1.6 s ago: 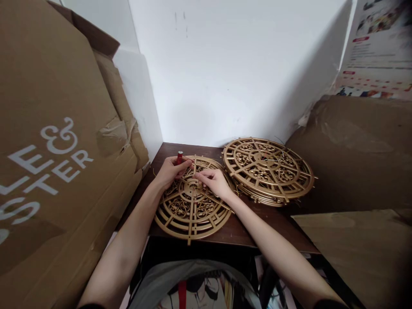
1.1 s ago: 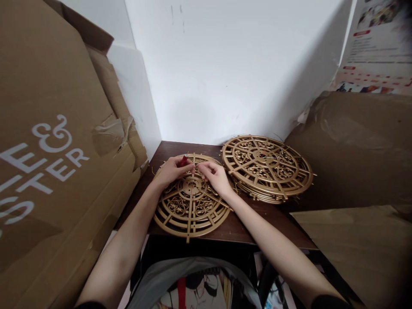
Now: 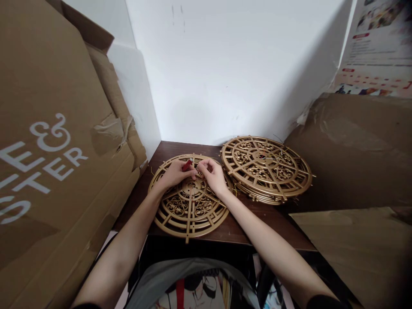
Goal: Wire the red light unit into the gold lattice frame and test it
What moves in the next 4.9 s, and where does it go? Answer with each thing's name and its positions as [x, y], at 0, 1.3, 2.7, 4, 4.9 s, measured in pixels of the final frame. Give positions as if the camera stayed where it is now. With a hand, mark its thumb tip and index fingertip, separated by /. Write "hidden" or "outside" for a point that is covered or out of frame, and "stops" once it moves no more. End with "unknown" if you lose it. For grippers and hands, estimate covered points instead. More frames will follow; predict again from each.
left hand: [198, 172]/[196, 178] [198, 167]/[198, 159] [197, 164]/[202, 160] [196, 167]/[201, 163] [197, 166]/[201, 164]

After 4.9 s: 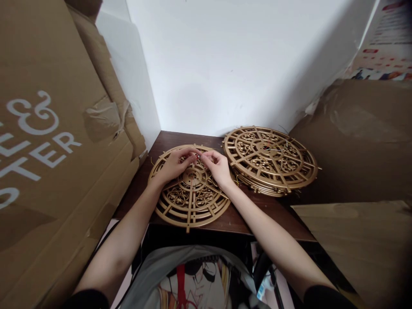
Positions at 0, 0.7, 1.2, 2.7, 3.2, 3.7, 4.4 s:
small red cylindrical light unit: [192, 155] [191, 155] [191, 155] [176, 162] [182, 160] stops
left hand: [198, 156]/[202, 155] [197, 157]/[200, 156] [197, 157]/[200, 154] [183, 145]/[180, 144] [182, 145]/[177, 147] stops
right hand: [201, 155]/[201, 158] [200, 156]/[200, 158] [201, 156]/[201, 159] [199, 159]/[198, 160] [189, 171]/[190, 173] [189, 172]/[191, 173] [192, 172]/[187, 167]

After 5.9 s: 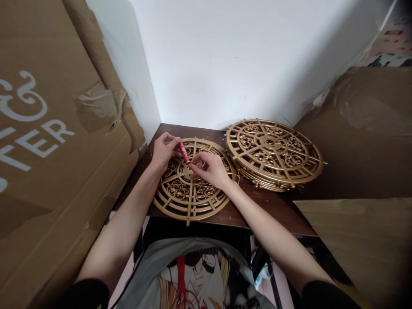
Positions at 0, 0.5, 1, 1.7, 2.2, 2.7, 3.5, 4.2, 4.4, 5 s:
small red cylindrical light unit: [185, 153] [185, 153] [184, 151] [183, 158] [175, 164] [182, 167] [182, 170] [182, 169] [182, 167] [178, 159]
left hand: [182, 139]/[175, 141] [183, 139]/[175, 142] [182, 138]/[174, 141] [185, 140]/[177, 142] [190, 143]/[187, 143] [197, 152]/[194, 149] [197, 154]/[197, 149] [196, 152]/[195, 151] [192, 148]/[192, 146] [192, 143]/[190, 141]
right hand: [190, 166]/[192, 166] [191, 166]/[191, 166] [189, 165]/[192, 168] [185, 172]/[186, 170] [204, 149]/[201, 146] [200, 153]/[198, 152] [198, 154]/[195, 154] [199, 154]/[198, 155] [199, 154]/[199, 155] [203, 151]/[200, 151]

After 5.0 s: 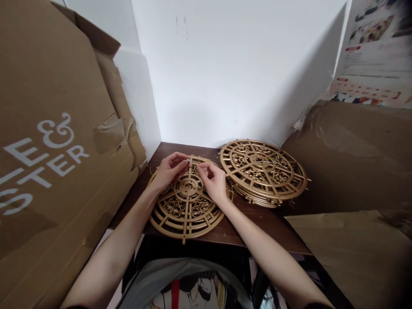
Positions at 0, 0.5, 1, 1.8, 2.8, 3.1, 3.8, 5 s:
left hand: [189, 162]/[188, 160] [195, 172]/[194, 165] [195, 172]/[197, 167] [196, 172]/[194, 169] [180, 157]/[176, 158] [179, 157]/[176, 159] stops
right hand: [199, 169]/[197, 170] [198, 169]/[196, 170] [197, 171]/[196, 171] [196, 171]/[194, 170] [186, 185]/[182, 183] [186, 185]/[183, 184] [187, 184]/[184, 182] [184, 186]/[187, 188]

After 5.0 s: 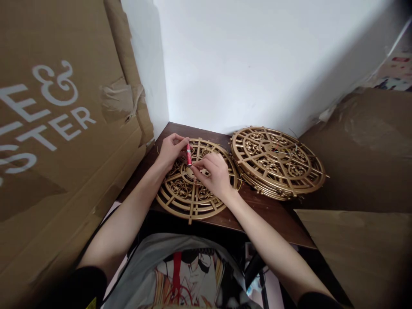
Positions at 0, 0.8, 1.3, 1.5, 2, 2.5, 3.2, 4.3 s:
small red cylindrical light unit: [189, 154] [190, 154] [178, 148] [185, 148] [193, 155] [193, 153] [191, 148] [184, 150]
left hand: [191, 139]/[185, 142] [191, 138]/[183, 140] [183, 133]/[185, 132] [197, 146]/[199, 148] [200, 166]/[203, 168] [201, 163]/[197, 166] [200, 158]/[199, 160] [201, 153]/[199, 156]
right hand: [193, 167]/[195, 170] [194, 168]/[195, 175] [213, 156]/[206, 155] [212, 156]/[207, 146] [210, 155]/[208, 152] [204, 169]/[198, 156] [196, 178]/[192, 183] [194, 169]/[191, 171]

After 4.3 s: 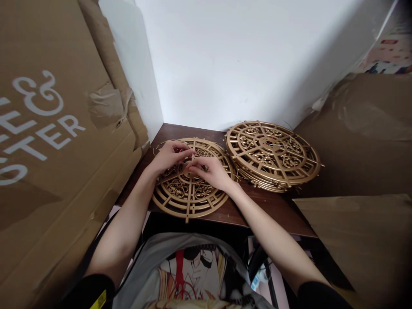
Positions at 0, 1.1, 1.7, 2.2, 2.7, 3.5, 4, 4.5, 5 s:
small red cylindrical light unit: [178, 150] [173, 165] [173, 162] [187, 155] [188, 155] [189, 152] [187, 152] [186, 150] [184, 152]
left hand: [196, 152]/[194, 156] [190, 149]/[179, 131] [188, 141]/[191, 140] [199, 162]/[201, 158] [200, 160]/[200, 160] [199, 160]/[200, 154] [198, 157]/[197, 152] [197, 156]/[197, 151] [198, 157]/[199, 156]
right hand: [190, 168]/[187, 171] [194, 162]/[194, 166] [196, 159]/[194, 162] [200, 154]/[199, 155] [202, 150]/[203, 153] [198, 158]/[195, 158] [199, 155]/[196, 155] [197, 157]/[193, 159] [196, 159]/[193, 163]

